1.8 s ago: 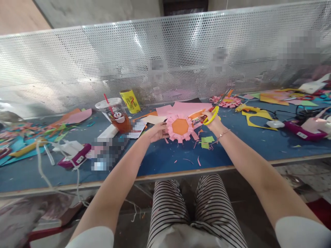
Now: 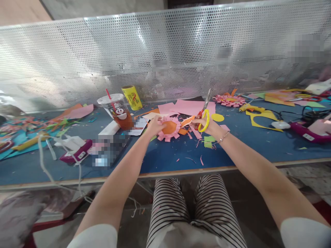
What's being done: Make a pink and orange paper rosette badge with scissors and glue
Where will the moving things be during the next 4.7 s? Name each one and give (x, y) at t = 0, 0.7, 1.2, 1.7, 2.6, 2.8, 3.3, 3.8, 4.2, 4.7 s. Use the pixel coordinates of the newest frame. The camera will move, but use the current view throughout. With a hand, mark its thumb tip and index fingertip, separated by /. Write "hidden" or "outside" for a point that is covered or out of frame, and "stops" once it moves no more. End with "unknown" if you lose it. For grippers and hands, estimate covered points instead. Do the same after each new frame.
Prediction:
pink and orange paper rosette: (170, 127) (163, 130) (162, 130) (163, 131) (180, 106) (174, 106) (166, 109) (164, 103) (139, 97) (143, 98)
scissors with red and yellow handles: (204, 114) (196, 119) (196, 119) (196, 120) (212, 110) (208, 112) (198, 117) (197, 117) (188, 123) (189, 129)
left hand: (166, 126)/(163, 119) (181, 128)/(183, 129) (182, 128)/(183, 129) (184, 130)/(186, 131) (170, 113)/(180, 114) (166, 112)/(168, 111) (158, 111)/(159, 111) (163, 114)/(159, 110) (143, 107)/(136, 105) (145, 107)/(141, 108)
right hand: (191, 121)/(197, 120) (183, 129)/(190, 126) (183, 129)/(189, 128) (184, 128)/(191, 127) (196, 112)/(197, 112) (192, 117)/(194, 116) (181, 126)/(189, 123) (183, 124)/(191, 123) (185, 130)/(191, 128) (183, 135)/(187, 131)

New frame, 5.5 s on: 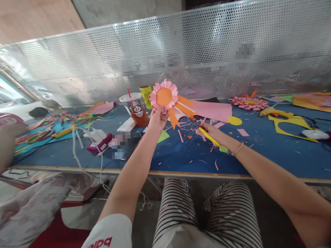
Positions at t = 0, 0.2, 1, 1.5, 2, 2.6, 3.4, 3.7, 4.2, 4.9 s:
pink and orange paper rosette: (165, 98) (166, 98) (166, 98) (164, 97) (167, 98) (166, 98) (169, 98) (169, 99) (173, 100) (176, 101)
left hand: (165, 107)/(160, 107) (165, 107)/(161, 107) (165, 108)/(161, 107) (165, 107)/(160, 107) (167, 108)/(164, 107) (167, 108)/(164, 107) (170, 109)/(167, 109) (170, 108)/(166, 107) (172, 110)/(168, 110) (176, 111)/(173, 110)

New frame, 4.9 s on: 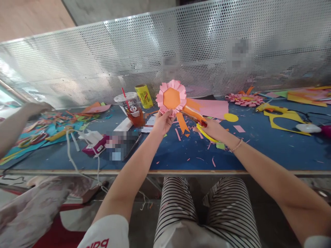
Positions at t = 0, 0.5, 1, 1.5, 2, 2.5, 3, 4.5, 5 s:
pink and orange paper rosette: (172, 100) (171, 100) (156, 100) (177, 106) (183, 121) stops
scissors with red and yellow handles: (202, 125) (204, 125) (208, 121) (212, 124) (210, 123) (214, 126) stops
yellow hot glue gun: (268, 107) (268, 107) (268, 107) (268, 107) (268, 107) (268, 107) (268, 107) (268, 109) (272, 92)
left hand: (172, 110)/(169, 109) (171, 110)/(167, 110) (160, 107)/(156, 109) (173, 113)/(169, 113) (181, 126)/(176, 121) (194, 137)/(197, 130) (192, 137)/(194, 128) (186, 136)/(186, 139) (187, 137)/(186, 139)
right hand: (195, 128)/(200, 126) (194, 127)/(204, 129) (205, 125)/(212, 120) (209, 119)/(209, 118) (218, 119)/(216, 119) (227, 115)/(224, 116) (223, 118)/(222, 117) (270, 110)/(281, 108) (275, 102)/(283, 100)

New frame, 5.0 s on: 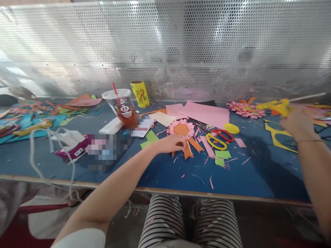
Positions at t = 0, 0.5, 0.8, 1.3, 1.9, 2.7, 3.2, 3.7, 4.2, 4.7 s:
yellow hot glue gun: (277, 107) (236, 123) (207, 135) (204, 139) (204, 139) (203, 139) (202, 138) (202, 138) (203, 139) (204, 141)
left hand: (184, 148)/(183, 151) (184, 149)/(183, 150) (184, 149)/(182, 151) (183, 149)/(184, 150) (183, 149)/(183, 150) (183, 146)/(184, 146) (183, 143)/(184, 143) (183, 144)/(183, 144) stops

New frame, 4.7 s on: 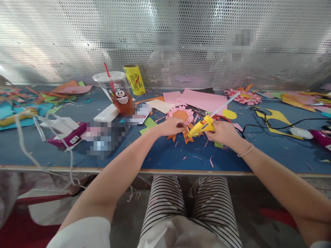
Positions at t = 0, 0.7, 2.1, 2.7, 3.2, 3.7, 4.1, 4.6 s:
yellow hot glue gun: (204, 125) (207, 123) (232, 107) (232, 107) (231, 107) (230, 108) (229, 109) (233, 104)
left hand: (183, 130)/(184, 131) (184, 135)/(186, 136) (186, 134)/(185, 136) (185, 138)/(185, 140) (183, 138)/(186, 140) (186, 134)/(188, 137) (192, 134)/(193, 135) (116, 75)/(118, 76)
right hand: (208, 131)/(212, 128) (207, 130)/(214, 123) (229, 115)/(238, 110) (228, 116)/(237, 111) (228, 116)/(235, 112) (228, 117)/(236, 112) (227, 117)/(234, 113) (230, 114)/(236, 111)

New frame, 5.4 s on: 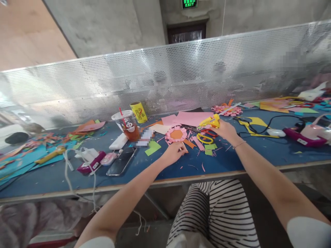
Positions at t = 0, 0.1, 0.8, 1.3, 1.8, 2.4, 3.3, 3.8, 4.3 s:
left hand: (186, 152)/(185, 154) (179, 152)/(178, 154) (176, 153)/(181, 148) (176, 153)/(182, 148) (164, 141)/(166, 138) (141, 194)/(142, 175) (123, 192)/(127, 181) (115, 185)/(127, 178) (151, 170)/(154, 173)

